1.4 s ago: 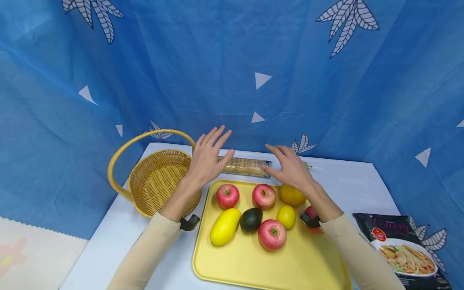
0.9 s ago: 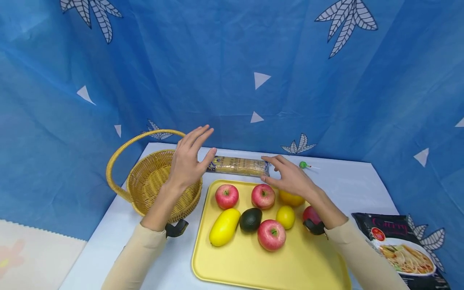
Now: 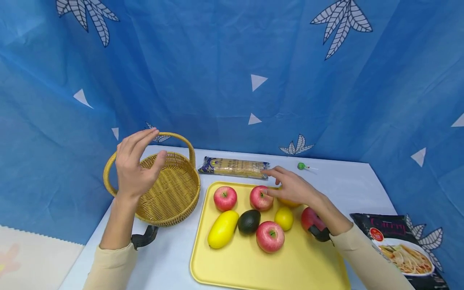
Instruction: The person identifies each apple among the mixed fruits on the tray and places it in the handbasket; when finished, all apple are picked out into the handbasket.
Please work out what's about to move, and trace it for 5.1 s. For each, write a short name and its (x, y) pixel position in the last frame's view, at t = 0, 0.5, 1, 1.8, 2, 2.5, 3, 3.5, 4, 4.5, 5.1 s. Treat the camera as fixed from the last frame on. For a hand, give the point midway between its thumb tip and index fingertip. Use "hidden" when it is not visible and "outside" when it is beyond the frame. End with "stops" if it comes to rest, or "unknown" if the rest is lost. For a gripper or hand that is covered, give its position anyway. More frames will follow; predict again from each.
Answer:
left hand: (158, 141) (131, 142) (119, 147) (111, 155) (110, 157) (108, 159) (106, 161) (109, 158) stops
right hand: (262, 184) (263, 187) (261, 192) (258, 198) (258, 199) (255, 201) stops

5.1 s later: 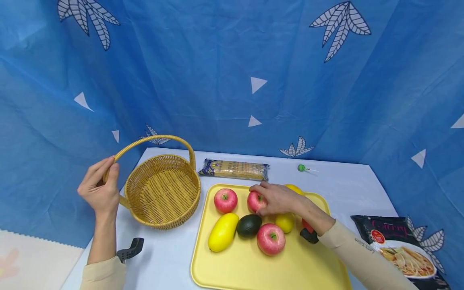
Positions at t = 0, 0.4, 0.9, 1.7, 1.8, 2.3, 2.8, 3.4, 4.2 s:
small red apple: (258, 202) (257, 201) (255, 197) (251, 193) (250, 193) (244, 192) (240, 191) (232, 190) (224, 189)
right hand: (253, 203) (252, 203) (249, 200) (245, 196) (244, 195) (237, 195) (233, 194) (225, 191) (216, 191)

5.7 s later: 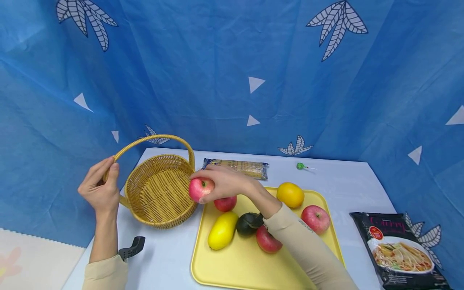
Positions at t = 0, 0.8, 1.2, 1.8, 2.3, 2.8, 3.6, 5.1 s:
small red apple: (202, 189) (193, 191) (191, 192) (187, 193) (185, 192) (182, 190) (180, 190) (174, 187)
right hand: (193, 192) (184, 194) (182, 194) (178, 196) (175, 194) (173, 192) (172, 192) (165, 188)

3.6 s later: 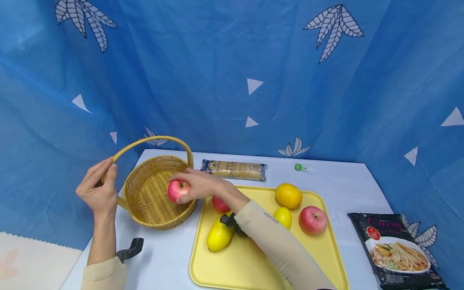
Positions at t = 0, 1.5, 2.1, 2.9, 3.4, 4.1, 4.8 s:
right hand: (171, 193) (163, 189) stops

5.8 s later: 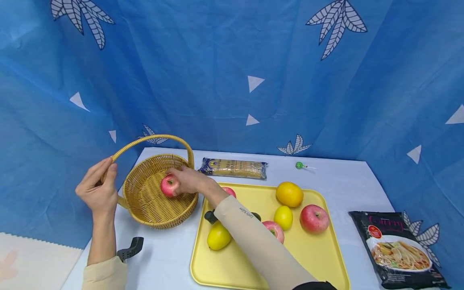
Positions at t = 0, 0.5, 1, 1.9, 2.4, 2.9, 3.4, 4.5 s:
right hand: (165, 185) (165, 183) (166, 181) (199, 178) (214, 183) (237, 189) (250, 205) (261, 234)

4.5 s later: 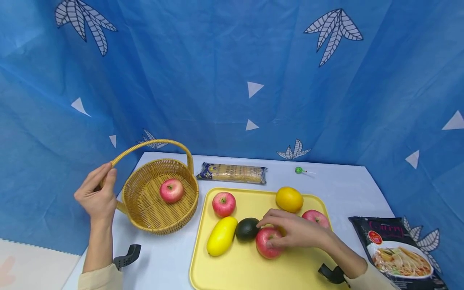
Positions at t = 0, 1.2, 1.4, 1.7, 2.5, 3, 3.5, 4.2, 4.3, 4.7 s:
large red apple: (269, 242) (268, 245) (268, 246) (268, 246) (266, 249) stops
right hand: (262, 238) (263, 252) (262, 253) (262, 253) (260, 256) stops

